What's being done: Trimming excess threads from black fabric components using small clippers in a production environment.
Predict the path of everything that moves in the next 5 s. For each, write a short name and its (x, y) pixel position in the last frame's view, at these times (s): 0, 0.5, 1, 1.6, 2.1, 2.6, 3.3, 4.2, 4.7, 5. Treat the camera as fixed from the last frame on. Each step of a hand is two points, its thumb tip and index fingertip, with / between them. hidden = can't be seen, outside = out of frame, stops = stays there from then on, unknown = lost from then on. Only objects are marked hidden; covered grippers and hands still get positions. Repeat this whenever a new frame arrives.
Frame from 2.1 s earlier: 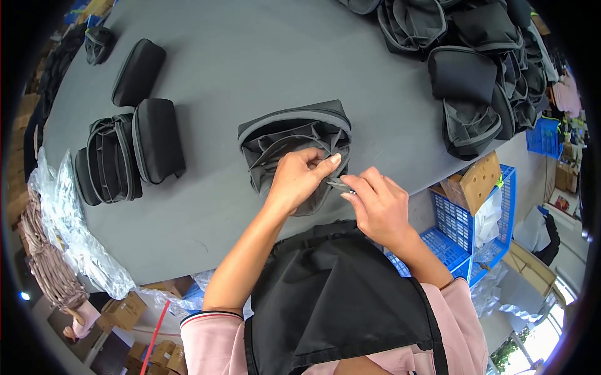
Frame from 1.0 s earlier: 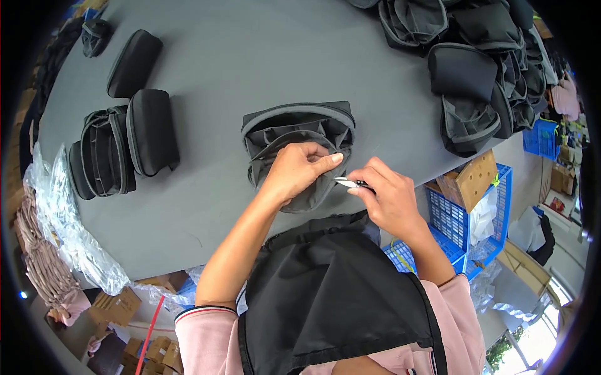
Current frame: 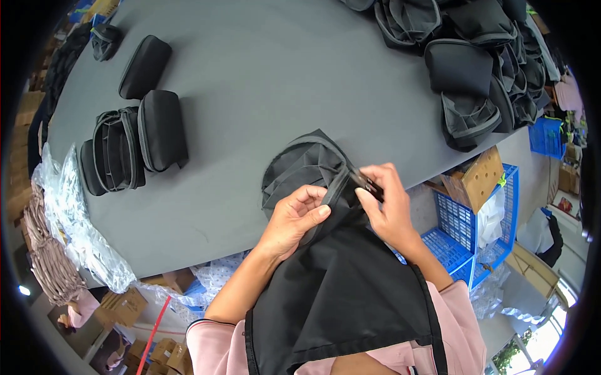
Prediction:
small black thread clippers with orange loop: (368, 185) (359, 208) (359, 195) (352, 199) (357, 203) (353, 195) (313, 121) (335, 178) (338, 175) (351, 163)
black fabric pouch with gray trim: (310, 180) (312, 182) (317, 187) (307, 190) (307, 190) (303, 190) (285, 176) (285, 178) (284, 177) (289, 167)
left hand: (328, 208)/(331, 196) (337, 213)/(333, 201) (327, 217)/(327, 209) (313, 212)/(319, 196) (316, 210)/(323, 197) (311, 204)/(318, 191) (323, 156)/(310, 158) (315, 153)/(308, 153) (315, 153)/(304, 158) (327, 161)/(303, 159)
right hand: (357, 191)/(362, 177) (363, 213)/(364, 200) (352, 201)/(354, 189) (345, 207)/(350, 193) (353, 209)/(357, 197) (353, 203)/(354, 190) (309, 133)/(309, 127) (339, 185)/(340, 172) (341, 181)/(344, 170) (333, 167)/(339, 161)

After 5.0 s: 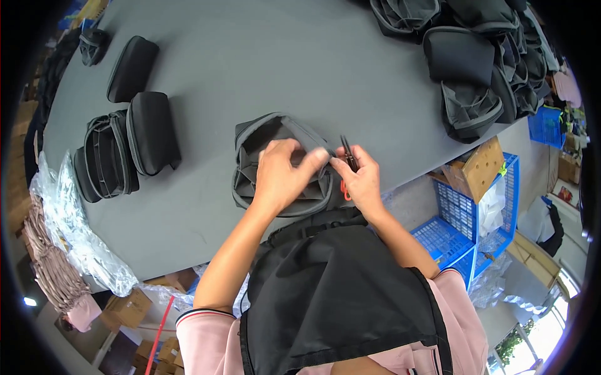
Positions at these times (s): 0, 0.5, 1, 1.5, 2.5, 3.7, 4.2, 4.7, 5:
small black thread clippers with orange loop: (349, 157) (332, 142) (335, 137) (340, 148) (326, 142) (330, 122) (344, 125) (316, 129) (309, 147)
black fabric pouch with gray trim: (285, 164) (275, 158) (277, 158) (277, 158) (278, 157) (278, 157) (275, 165) (271, 173) (272, 173)
left hand: (324, 156)/(299, 155) (302, 148)/(292, 146) (309, 139)/(291, 143) (305, 138)/(292, 143) (307, 136)/(293, 141) (305, 141)/(294, 141) (310, 155)/(296, 152) (305, 163)/(289, 162) (304, 163)/(282, 154)
right hand: (330, 161)/(336, 155) (319, 151)/(321, 145) (317, 146)/(315, 136) (344, 153)/(341, 138) (347, 147)/(334, 138) (317, 135)/(318, 133) (325, 136)/(325, 131) (303, 146)/(310, 135) (298, 154)/(310, 144)

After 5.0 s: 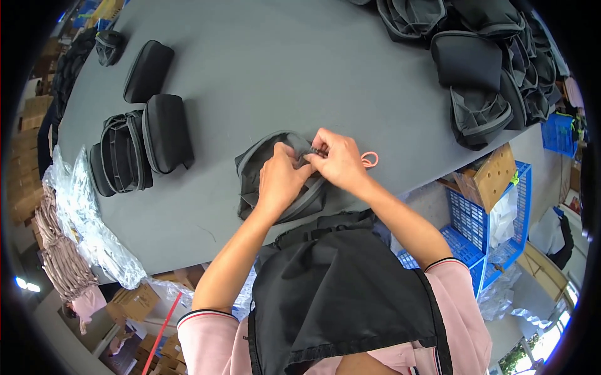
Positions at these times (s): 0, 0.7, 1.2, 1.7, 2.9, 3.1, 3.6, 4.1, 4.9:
small black thread clippers with orange loop: (317, 152) (323, 149) (301, 130) (349, 161) (337, 160) (336, 162) (349, 189) (334, 186) (381, 206)
black fabric pouch with gray trim: (281, 175) (275, 183) (282, 172) (288, 171) (289, 191) (290, 192) (290, 183) (299, 181) (316, 176)
left hand: (312, 167)/(292, 158) (302, 163)/(291, 167) (324, 156)/(311, 153) (315, 151)/(312, 147) (321, 189)/(313, 190) (319, 188)/(310, 189) (307, 163)/(311, 153) unknown
right hand: (307, 158)/(319, 149) (314, 155)/(320, 156) (308, 135)/(309, 126) (338, 162)/(344, 152) (351, 162)/(339, 150) (347, 165)/(335, 154) (349, 194)/(349, 181) (337, 191)/(337, 177) (369, 208)/(364, 195)

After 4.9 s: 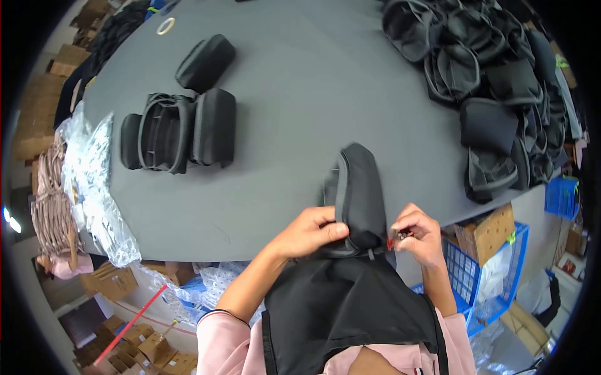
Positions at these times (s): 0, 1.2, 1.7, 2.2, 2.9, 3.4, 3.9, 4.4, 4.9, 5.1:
small black thread clippers with orange loop: (403, 234) (445, 53) (414, 87) (414, 142) (419, 157) (420, 161) (426, 165) (422, 165) (419, 169) (419, 170)
black fabric pouch with gray trim: (355, 200) (220, 46) (230, 41) stops
black fabric pouch with gray trim: (411, 30) (430, 10) (398, 53) (380, 122) (383, 135) (383, 135) (380, 139) (377, 140) (376, 144) (375, 146)
left hand: (347, 214)/(355, 208) (234, 78)/(237, 62) (371, 106)/(366, 95) (395, 154)/(379, 155) (402, 164)/(379, 163) (403, 167)/(383, 163) (402, 169)/(383, 162) (400, 171)/(380, 167) (398, 173)/(376, 172) (398, 175)/(376, 173)
right hand: (392, 235)/(391, 223) (435, 53)/(442, 50) (401, 87)/(413, 88) (399, 144)/(401, 148) (418, 163)/(421, 147) (421, 167)/(423, 153) (420, 169)/(423, 157) (420, 170)/(422, 159) (419, 172)/(420, 161) (417, 175)/(418, 163)

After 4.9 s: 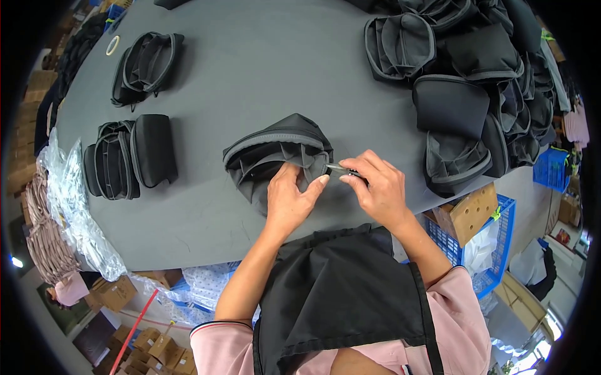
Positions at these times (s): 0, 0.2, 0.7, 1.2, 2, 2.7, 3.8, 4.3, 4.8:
small black thread clippers with orange loop: (348, 172) (350, 172) (347, 174) (355, 165) (344, 181) (338, 164) (345, 221) (357, 216) (355, 224)
black fabric pouch with gray trim: (278, 159) (277, 162) (278, 162) (277, 160) (285, 164) (293, 170) (307, 203) (311, 210) (313, 213)
left hand: (325, 178)/(303, 178) (325, 180)/(304, 178) (324, 181)/(302, 180) (320, 175)/(304, 175) (312, 158)/(308, 177) (317, 197)/(303, 172) (332, 237)/(324, 219) (328, 235)/(318, 233) (319, 233)/(311, 237)
right hand: (349, 175)/(349, 163) (348, 178)/(348, 165) (346, 177)/(345, 165) (345, 172)/(347, 161) (339, 183)/(346, 172) (323, 173)/(320, 164) (350, 226)/(351, 213) (356, 222)/(354, 213) (352, 231)/(354, 218)

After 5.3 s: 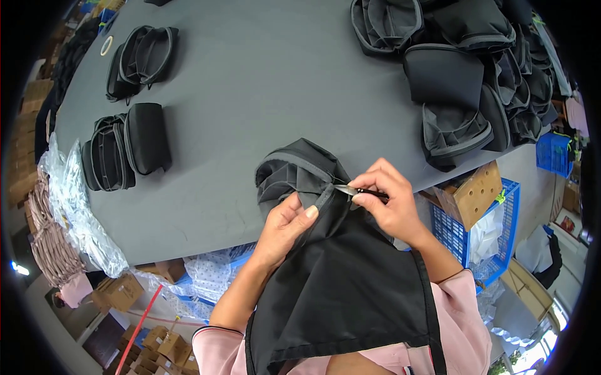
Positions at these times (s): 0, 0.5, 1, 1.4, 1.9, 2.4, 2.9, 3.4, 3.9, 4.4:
small black thread clippers with orange loop: (360, 191) (386, 185) (351, 187) (330, 148) (349, 157) (336, 173) (338, 171) (325, 151) (325, 144) (329, 163)
black fabric pouch with gray trim: (303, 186) (303, 186) (294, 186) (282, 158) (276, 173) (285, 181) (283, 179) (274, 171) (274, 166) (274, 163)
left hand: (318, 202)/(317, 205) (320, 207)/(322, 207) (288, 175)/(301, 172) (303, 162)/(306, 155) (308, 148)/(299, 147) (309, 151)/(303, 151) (310, 147)/(304, 149) (305, 165)/(294, 166) (306, 162)/(293, 159) (303, 154)/(293, 153)
right hand: (353, 200)/(353, 186) (360, 202)/(366, 204) (336, 195)/(342, 176) (312, 151)/(321, 138) (332, 164)/(338, 145) (333, 180)/(335, 165) (333, 177)/(337, 166) (315, 155)/(322, 157) (313, 148)/(316, 154) (336, 167)/(332, 153)

